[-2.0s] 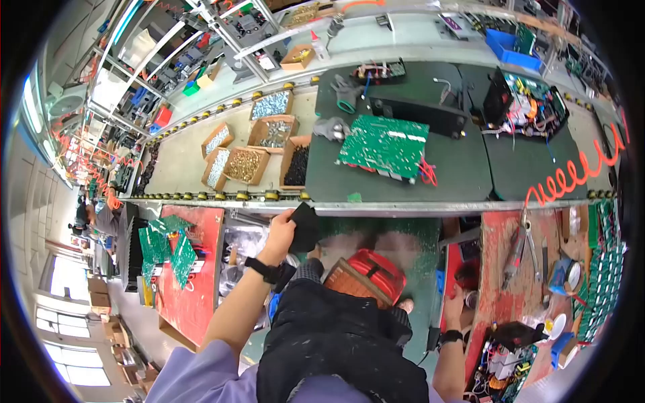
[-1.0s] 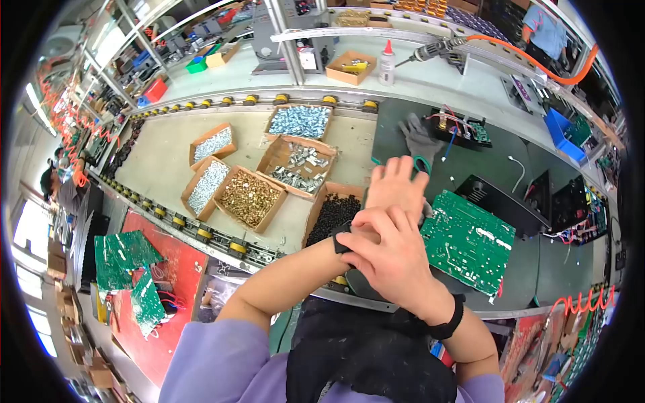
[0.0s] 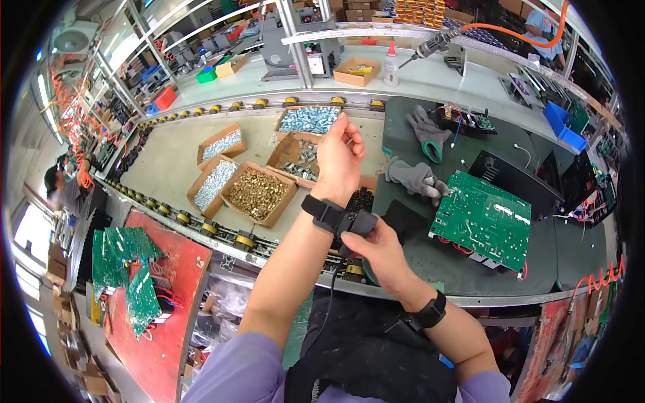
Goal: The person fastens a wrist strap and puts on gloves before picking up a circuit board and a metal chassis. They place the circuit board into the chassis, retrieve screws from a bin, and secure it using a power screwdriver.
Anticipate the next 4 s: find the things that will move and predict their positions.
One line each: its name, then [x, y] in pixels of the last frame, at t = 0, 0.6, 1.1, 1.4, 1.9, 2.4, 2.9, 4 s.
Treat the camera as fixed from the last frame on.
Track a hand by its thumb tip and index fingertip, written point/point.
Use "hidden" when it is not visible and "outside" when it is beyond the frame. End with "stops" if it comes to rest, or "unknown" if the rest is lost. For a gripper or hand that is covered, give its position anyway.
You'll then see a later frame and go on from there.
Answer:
black fabric wrist sleeve: [405, 219] [405, 219] [405, 219] [389, 224] [388, 207] [371, 192] [367, 207] [354, 210]
left hand: [342, 116]/[349, 130] [332, 101]/[346, 101] [342, 106]/[348, 106] [353, 164]/[358, 169] [381, 197]/[383, 229] [393, 183]/[401, 155] [405, 147]/[408, 138] [372, 104]/[380, 102]
right hand: [343, 236]/[348, 222] [349, 248]/[354, 232] [363, 247]/[370, 233] [410, 221]/[405, 216] [402, 193]/[410, 193] [382, 215]/[391, 218] [366, 237]/[376, 237] [378, 212]/[385, 201]

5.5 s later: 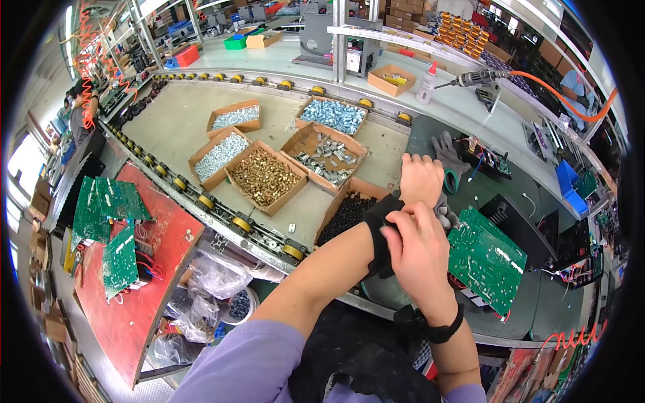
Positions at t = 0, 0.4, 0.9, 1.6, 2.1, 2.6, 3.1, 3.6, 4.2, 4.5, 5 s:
black fabric wrist sleeve: [382, 215] [387, 207] [380, 203] [388, 204] [394, 230] [392, 228] [390, 310] [392, 332] [394, 343] [398, 343] [377, 341]
left hand: [430, 173]/[428, 170] [420, 166]/[417, 159] [418, 167]/[406, 159] [441, 160]/[445, 162] [439, 186]/[440, 186] [440, 155]/[449, 151] [463, 387]/[457, 389] [446, 399]/[439, 400] [451, 392]/[442, 396] [450, 392]/[442, 396] [458, 382]/[449, 386]
right hand: [391, 228]/[397, 221] [369, 255]/[390, 244] [362, 257]/[376, 248] [392, 243]/[402, 241] [407, 238]/[411, 236] [412, 242]/[415, 237] [414, 271]/[388, 261] [402, 319]/[394, 314] [397, 331]/[379, 327] [396, 328]/[387, 324] [381, 323]/[387, 311]

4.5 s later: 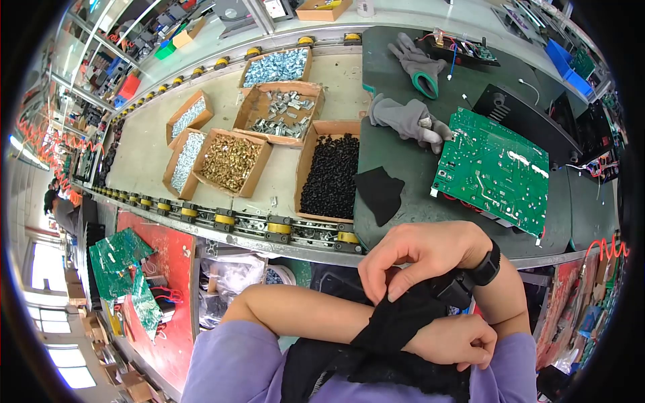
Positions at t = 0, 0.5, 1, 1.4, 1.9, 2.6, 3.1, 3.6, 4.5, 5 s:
black fabric wrist sleeve: [395, 323] [374, 320] [332, 224] [331, 154] [341, 155] [374, 145] [363, 150] [353, 155] [307, 169] [307, 163]
left hand: [482, 362]/[474, 366] [489, 350]/[480, 353] [417, 57]/[443, 71] [327, 33]/[337, 29] [322, 21]/[337, 21] [442, 102]/[442, 96] [435, 114]/[431, 108] [418, 102]/[417, 100] [306, 32]/[314, 26] [288, 46]/[296, 41]
right hand: [388, 305]/[377, 300] [375, 296]/[379, 279] [380, 220]/[370, 194] [342, 208]/[349, 196] [351, 213]/[356, 208] [374, 174]/[381, 156] [348, 170]/[356, 167] [349, 205]/[361, 199] [358, 197]/[355, 188] [374, 161]/[370, 151]

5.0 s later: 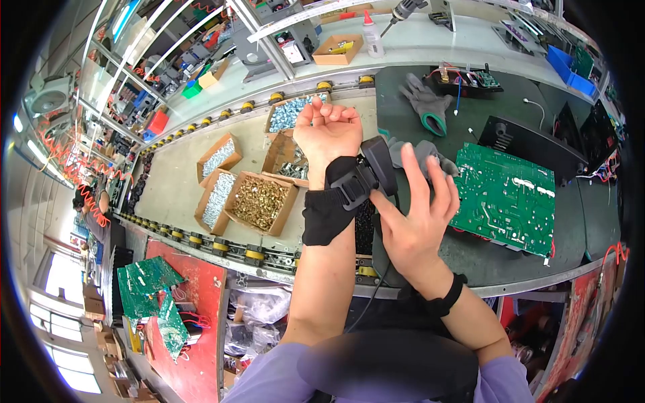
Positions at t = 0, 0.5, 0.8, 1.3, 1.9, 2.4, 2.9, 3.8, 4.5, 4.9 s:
black fabric wrist sleeve: [329, 207] [326, 202] [337, 204] [333, 201] [348, 227] [357, 229] [359, 233] [349, 220] [339, 221] [341, 224]
left hand: [307, 104]/[313, 99] [302, 106]/[311, 101] [307, 106]/[318, 101] [307, 102]/[317, 96] [355, 96]/[364, 94] [393, 99]/[395, 101] [423, 121]/[421, 123] [407, 96]/[413, 98] [368, 76]/[378, 75] [390, 67]/[399, 66]
right hand: [383, 205]/[379, 197] [371, 218]/[373, 213] [371, 211]/[373, 202] [372, 243]/[376, 228] [384, 208]/[392, 197] [378, 222]/[394, 208] [396, 222]/[405, 208] [393, 230]/[394, 223] [372, 225]/[365, 213] [374, 226]/[373, 212]

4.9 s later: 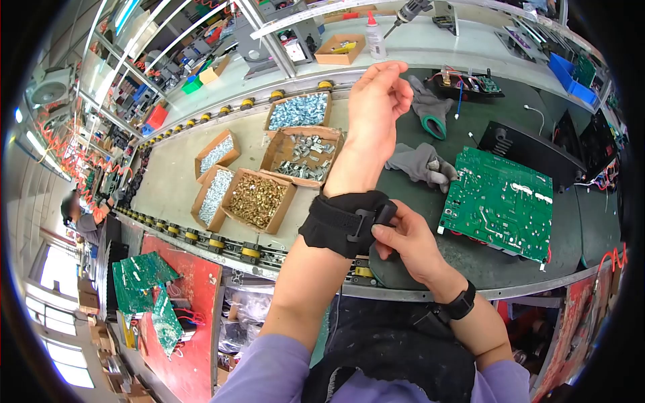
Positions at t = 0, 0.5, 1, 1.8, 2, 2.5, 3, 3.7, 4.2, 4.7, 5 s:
black fabric wrist sleeve: [340, 224] [339, 224] [347, 233] [364, 227] [368, 225] [373, 207] [364, 207] [367, 200] [363, 196] [223, 274] [260, 296]
left hand: [394, 68]/[403, 68] [387, 68]/[395, 69] [440, 107]/[439, 107] [433, 137]/[430, 131] [436, 139]/[431, 134] [427, 136]/[423, 131] [417, 130]/[413, 120] [409, 131]/[403, 118] [408, 125]/[405, 117] [316, 162]/[409, 191] [83, 239]/[75, 253]
right hand: [373, 227]/[371, 213] [375, 235]/[381, 223] [387, 225]/[391, 208] [387, 215]/[394, 215] [393, 211]/[399, 216] [414, 191]/[421, 186] [390, 218]/[394, 217] [404, 193]/[409, 190] [371, 231]/[381, 227] [428, 210]/[422, 189] [343, 290]/[326, 251]

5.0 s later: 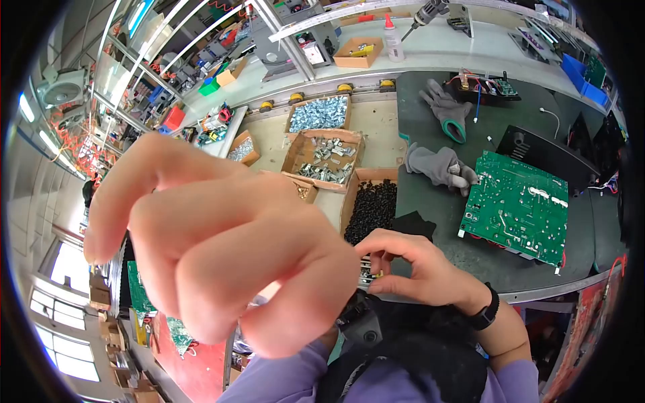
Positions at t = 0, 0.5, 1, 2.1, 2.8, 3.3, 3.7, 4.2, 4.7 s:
black fabric wrist sleeve: [305, 297] [356, 320] hidden [365, 221] [370, 221] [372, 226] [371, 230] [369, 232] [348, 232]
left hand: [116, 242]/[106, 257] [120, 334]/[122, 336] [232, 206]/[223, 170] [365, 103]/[380, 108] [367, 96]/[384, 108] [368, 112]/[384, 119] [376, 106]/[393, 117] [381, 109]/[397, 120] [341, 117]/[350, 119]
right hand: [369, 291]/[354, 253] [379, 271]/[372, 262] [338, 259]/[328, 237] [399, 227]/[398, 226] [389, 231]/[401, 201] [393, 228]/[398, 214] [394, 222]/[402, 213] [388, 227]/[399, 219] [427, 203]/[430, 203]

